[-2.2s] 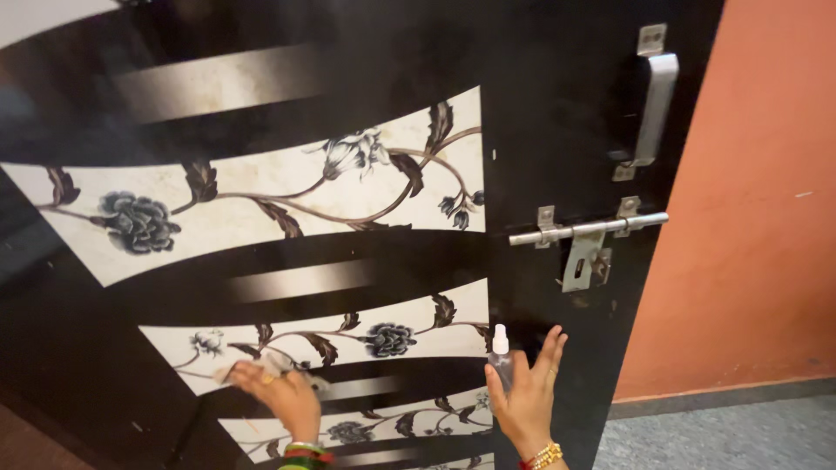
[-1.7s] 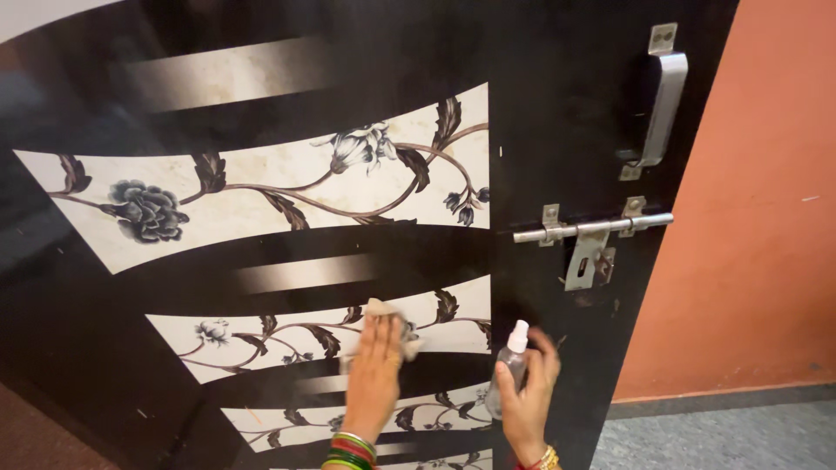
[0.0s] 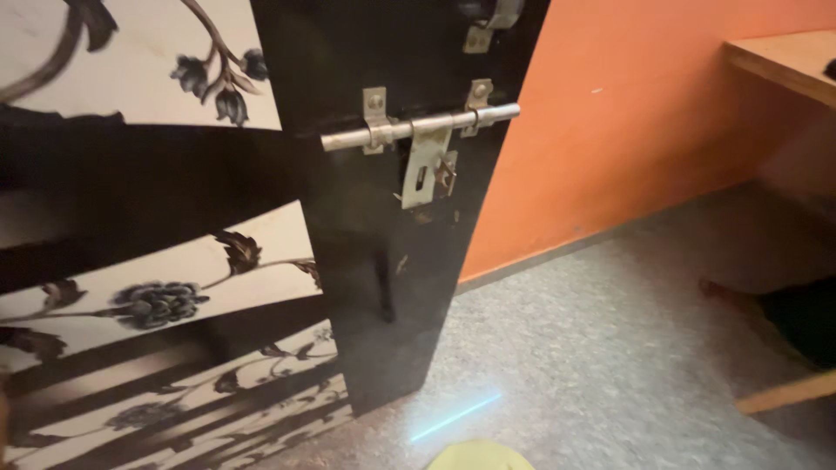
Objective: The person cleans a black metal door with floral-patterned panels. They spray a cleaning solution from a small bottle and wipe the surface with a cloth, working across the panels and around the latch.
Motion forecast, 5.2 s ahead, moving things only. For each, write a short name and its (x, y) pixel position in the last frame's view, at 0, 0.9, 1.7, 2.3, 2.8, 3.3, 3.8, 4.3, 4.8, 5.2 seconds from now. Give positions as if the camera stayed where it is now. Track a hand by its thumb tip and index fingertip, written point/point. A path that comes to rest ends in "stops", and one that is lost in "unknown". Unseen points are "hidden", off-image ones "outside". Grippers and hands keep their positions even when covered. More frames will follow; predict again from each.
small clear spray bottle: hidden (344, 329) (362, 324) (362, 321) (363, 322) (359, 326) (367, 319) stops
beige cleaning cloth: hidden outside hidden hidden outside (238, 355) outside (136, 379) outside (165, 374)
left hand: (52, 349)/(30, 311) outside (34, 105)/(43, 18) (268, 364)/(306, 324) outside (202, 374)/(258, 338) outside (140, 407)/(167, 365) outside (199, 378)/(189, 337)
right hand: (429, 420)/(424, 411) (320, 324)/(342, 291) (341, 319)/(362, 289) (344, 321)/(361, 291) (344, 323)/(361, 297) (340, 327)/(359, 299) (348, 322)/(365, 296) stops

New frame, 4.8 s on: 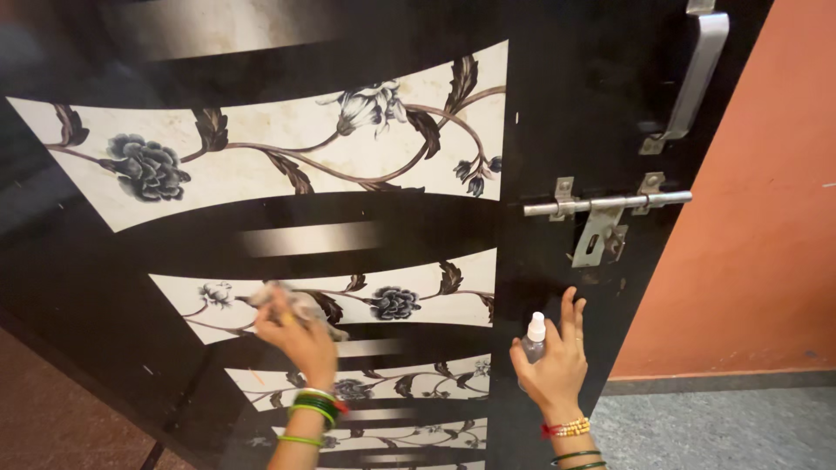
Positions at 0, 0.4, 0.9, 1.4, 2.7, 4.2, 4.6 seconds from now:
beige cleaning cloth: (298, 312) (400, 334) (302, 307) (364, 307) (328, 291) (356, 312) (445, 355)
left hand: (308, 316)/(272, 287) (415, 345)/(418, 315) (297, 296)/(276, 290) (368, 322)/(373, 308) (344, 303)/(318, 271) (367, 323)/(343, 293) (433, 371)/(440, 330)

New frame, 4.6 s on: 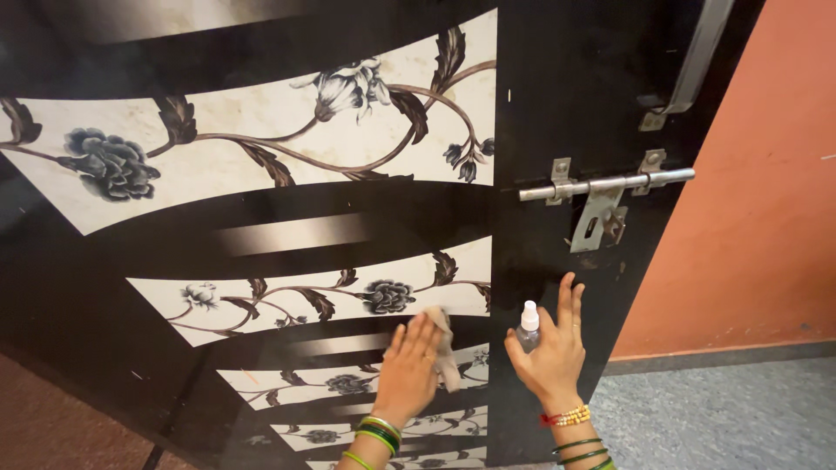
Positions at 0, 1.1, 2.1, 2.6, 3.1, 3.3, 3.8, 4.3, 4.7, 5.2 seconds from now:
small clear spray bottle: (528, 334) (528, 337) (527, 337) (528, 337) (456, 386) (450, 383) (449, 367) (296, 319) (304, 308) (301, 310)
beige cleaning cloth: (438, 346) (370, 294) (311, 325) (410, 334) (441, 319) (441, 315) (439, 320) (492, 291) (509, 311) (448, 213)
left hand: (426, 363)/(432, 321) (389, 315)/(347, 266) (317, 341)/(313, 311) (401, 350)/(410, 312) (443, 347)/(446, 315) (436, 345)/(444, 313) (455, 399)/(443, 344) (325, 320)/(301, 304) stops
right hand: (514, 332)/(530, 311) (514, 333)/(529, 316) (514, 334)/(530, 318) (515, 334)/(532, 317) (445, 372)/(445, 365) (441, 374)/(439, 348) (448, 353)/(442, 337) (467, 324)/(491, 284) (479, 341)/(487, 309) (432, 262)/(433, 226)

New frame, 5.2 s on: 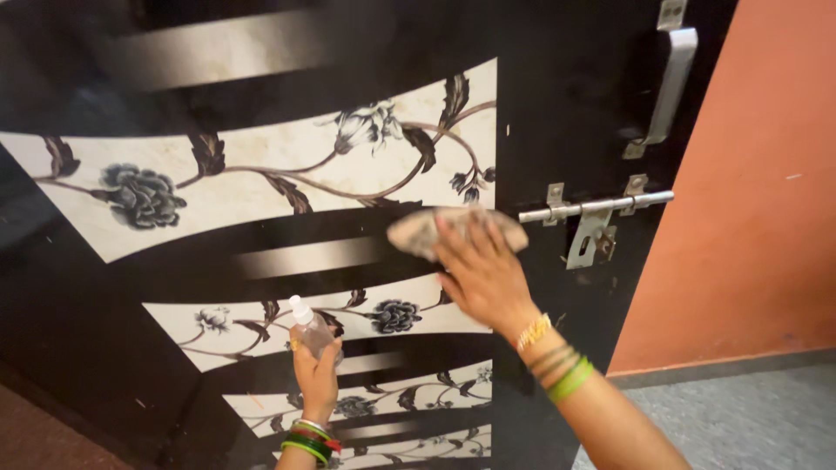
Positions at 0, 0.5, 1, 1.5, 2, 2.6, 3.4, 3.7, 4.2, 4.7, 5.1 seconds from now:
beige cleaning cloth: (455, 232) (474, 367) (439, 94) (427, 347) (422, 349) (416, 351) (457, 183) (469, 316) (432, 242) (402, 232) (417, 347)
right hand: (442, 278)/(441, 244) (489, 409)/(455, 371) (377, 186)/(396, 99) (441, 371)/(400, 355) unknown

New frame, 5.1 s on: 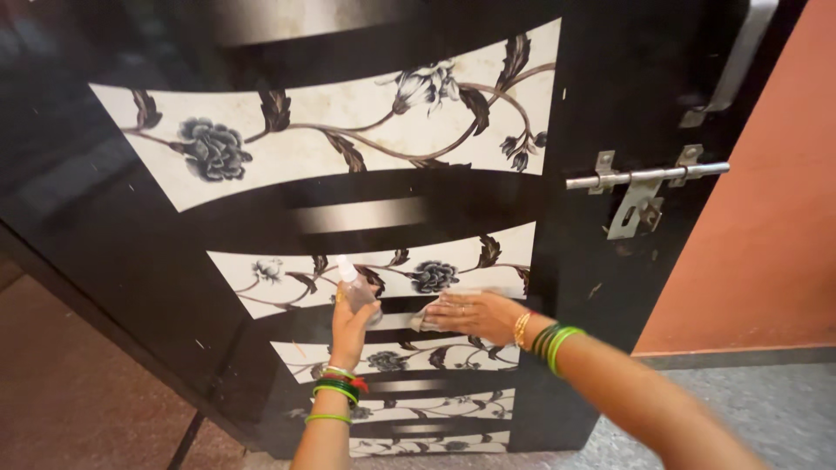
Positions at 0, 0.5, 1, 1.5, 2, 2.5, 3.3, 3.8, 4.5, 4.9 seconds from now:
small clear spray bottle: (358, 290) (359, 292) (350, 288) (351, 288) (354, 293) (353, 290) (355, 291) (353, 288) (331, 290) (336, 290)
beige cleaning cloth: (457, 309) (416, 29) (427, 308) (533, 40) (512, 226) (512, 316) (466, 195) (457, 315) (367, 207) (411, 332)
left hand: (375, 302)/(365, 281) (374, 302)/(364, 277) (366, 298)/(368, 285) (367, 296)/(365, 283) (370, 300)/(365, 284) (368, 298)/(369, 282) (371, 301)/(373, 287) (370, 299)/(369, 282) (343, 300)/(339, 283) (350, 303)/(336, 282)
right hand: (465, 325)/(424, 312) (371, 111)/(357, 25) (438, 322)/(406, 305) (524, 93)/(472, 63) (482, 271)/(474, 230) (520, 332)/(483, 320) (435, 251)/(427, 196) (464, 332)/(424, 317) (366, 235)/(335, 202) (421, 353)/(386, 336)

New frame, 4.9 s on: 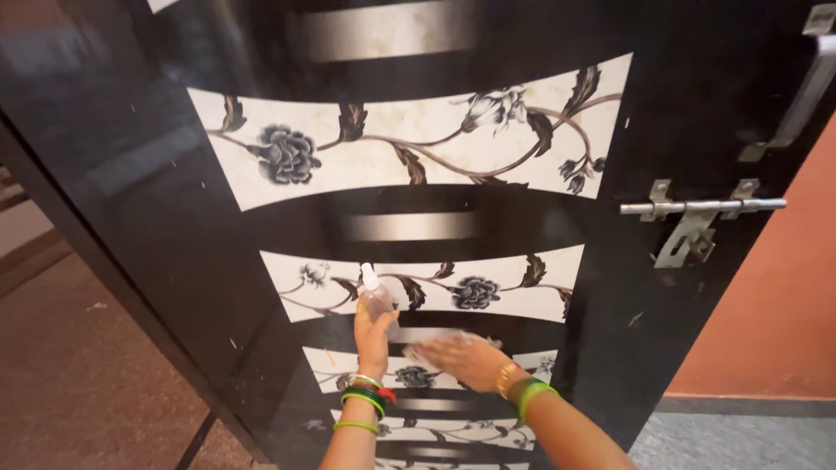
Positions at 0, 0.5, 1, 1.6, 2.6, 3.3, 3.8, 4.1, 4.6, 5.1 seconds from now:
beige cleaning cloth: (447, 347) (585, 155) (487, 301) (575, 274) (648, 300) (623, 319) (572, 333) (692, 316) (581, 282) (666, 279)
right hand: (456, 369)/(422, 349) (573, 187)/(537, 160) (475, 328)/(452, 296) (558, 296)/(548, 274) (625, 330)/(638, 294) (603, 331)/(607, 313) (556, 356)/(549, 325) (663, 331)/(684, 306) (581, 320)/(574, 296) (611, 282)/(646, 258)

